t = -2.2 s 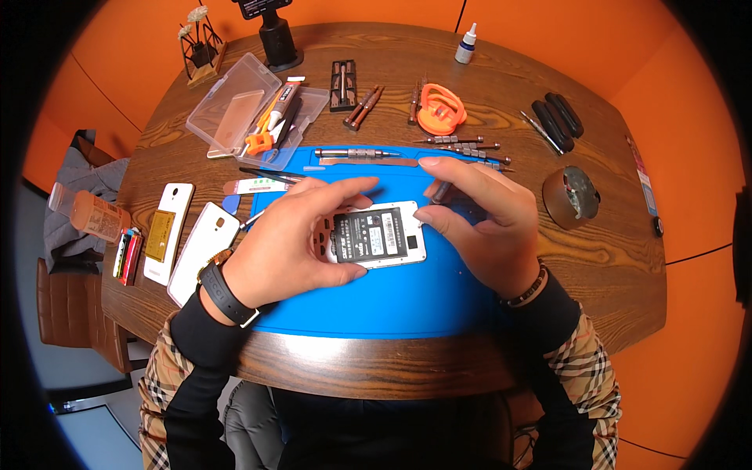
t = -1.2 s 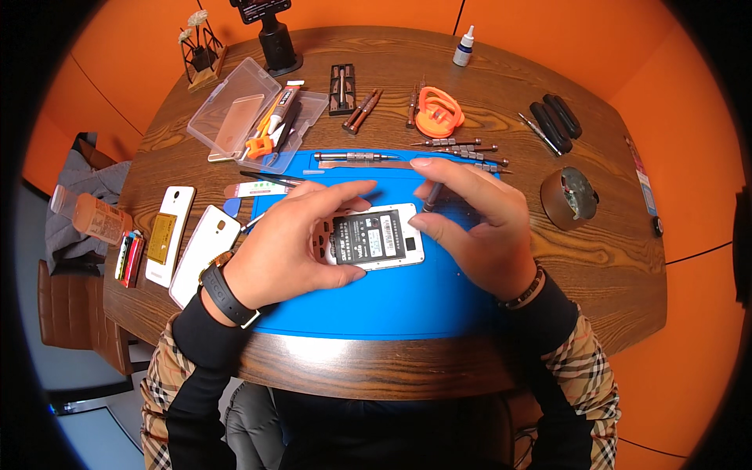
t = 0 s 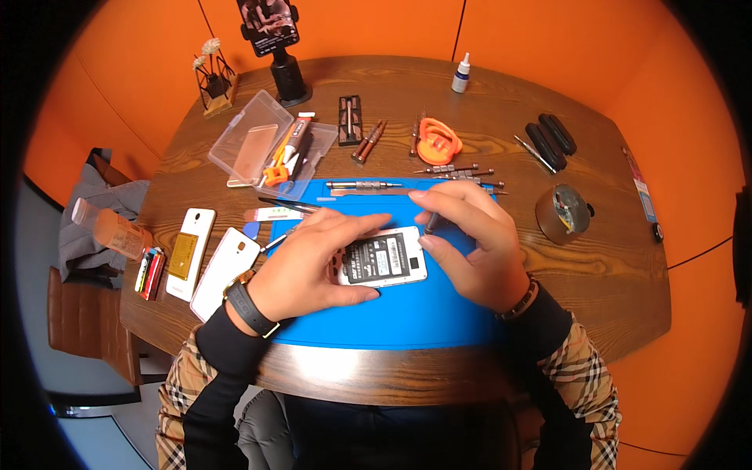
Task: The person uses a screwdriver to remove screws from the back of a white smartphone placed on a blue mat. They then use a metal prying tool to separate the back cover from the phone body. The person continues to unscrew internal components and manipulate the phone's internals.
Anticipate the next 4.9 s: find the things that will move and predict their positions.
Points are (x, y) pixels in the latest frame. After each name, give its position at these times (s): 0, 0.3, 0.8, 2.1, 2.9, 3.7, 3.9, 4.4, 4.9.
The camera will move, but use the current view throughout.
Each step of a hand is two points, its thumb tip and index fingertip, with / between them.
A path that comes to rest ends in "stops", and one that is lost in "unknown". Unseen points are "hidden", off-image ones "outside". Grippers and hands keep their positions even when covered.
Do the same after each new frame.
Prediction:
left hand: (370, 301)/(386, 219) (390, 296)/(404, 248) (399, 309)/(406, 251) stops

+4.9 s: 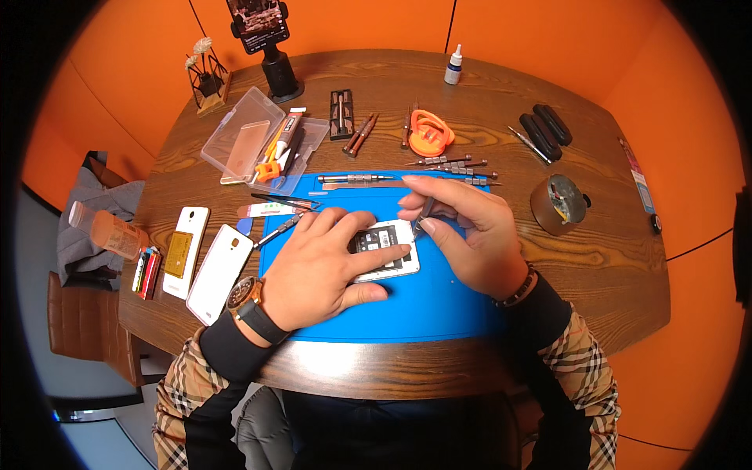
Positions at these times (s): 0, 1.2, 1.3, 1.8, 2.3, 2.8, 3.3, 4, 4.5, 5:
brown precision screwdriver: (424, 213) (465, 177) (470, 175) (472, 173) (480, 163) (501, 152) (502, 148) (508, 150) (497, 157) (497, 159)
left hand: (395, 305)/(401, 249) (375, 317)/(392, 234) (366, 308)/(377, 223) (396, 245)/(396, 206) (447, 217)/(446, 189) (438, 200)/(447, 178) (441, 202)/(453, 173) (438, 189)/(445, 155) (350, 304)/(343, 228) (346, 282)/(358, 234)
right hand: (424, 226)/(404, 179) (458, 187)/(467, 123) (463, 183)/(471, 120) (470, 171)/(481, 116) (478, 161)/(491, 108) (501, 146)/(519, 98) (506, 144)/(522, 99) (507, 146)/(522, 98) (493, 158)/(495, 103) (490, 160)/(485, 111)

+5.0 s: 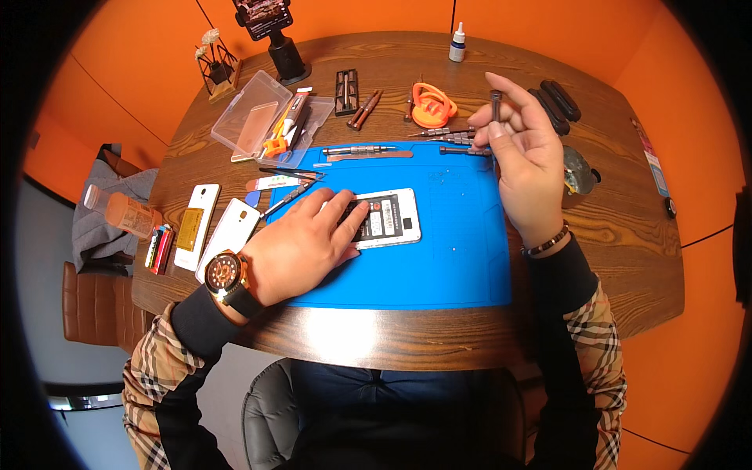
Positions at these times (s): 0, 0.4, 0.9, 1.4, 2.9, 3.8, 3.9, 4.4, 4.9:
white smartphone with exposed battery: (364, 221) (365, 220) (368, 219) (373, 213) (432, 201) (426, 197) (426, 196) (421, 196) (425, 186)
brown precision screwdriver: (496, 123) (435, 221) (433, 222) (433, 230) (504, 174) hidden hidden hidden (547, 199)
left hand: (351, 251)/(363, 203) (351, 247)/(366, 204) (348, 250)/(352, 211) (354, 248)/(345, 207) (417, 188)/(428, 177) (417, 168)/(428, 170) (416, 167)/(428, 168) (414, 162)/(426, 165) (403, 151)/(415, 157)
right hand: (489, 124)/(482, 77) (437, 220)/(417, 213) (425, 247)/(414, 217) (422, 242)/(415, 217) (470, 172)/(463, 165) (500, 212)/(459, 167) (501, 210)/(461, 160) (502, 223)/(449, 178) (519, 170)/(478, 144)

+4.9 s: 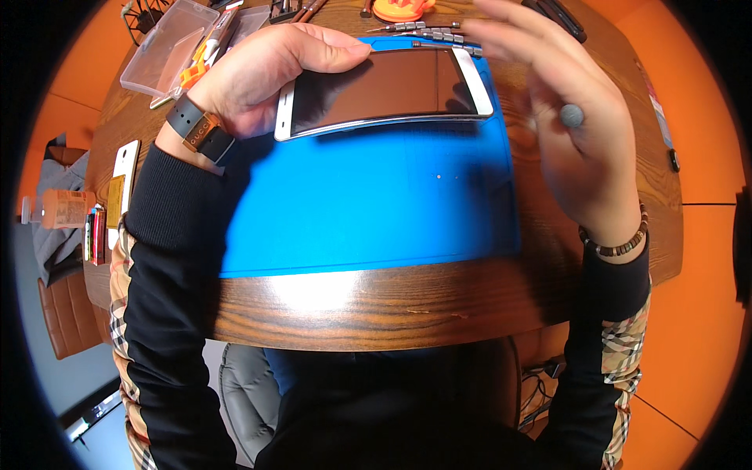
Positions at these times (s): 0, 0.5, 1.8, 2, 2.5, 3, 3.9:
white smartphone with exposed battery: (382, 88) (366, 67) (333, 88) (332, 87) (341, 95) (339, 99) (322, 127)
brown precision screwdriver: (571, 116) (521, 94) (431, 132) (429, 138) (456, 78) (424, 91) (403, 105)
left hand: (351, 49)/(370, 57) (327, 13)/(382, 58) (279, 68)/(327, 84) (282, 67)/(331, 83) (290, 73)/(336, 90) (298, 82)/(336, 95) (279, 177)/(281, 91)
right hand: (526, 72)/(465, 26) (466, 81)/(438, 43) (402, 124)/(391, 103) (392, 134)/(381, 111) (423, 80)/(420, 59) (413, 78)/(415, 76) (396, 108)/(394, 103)

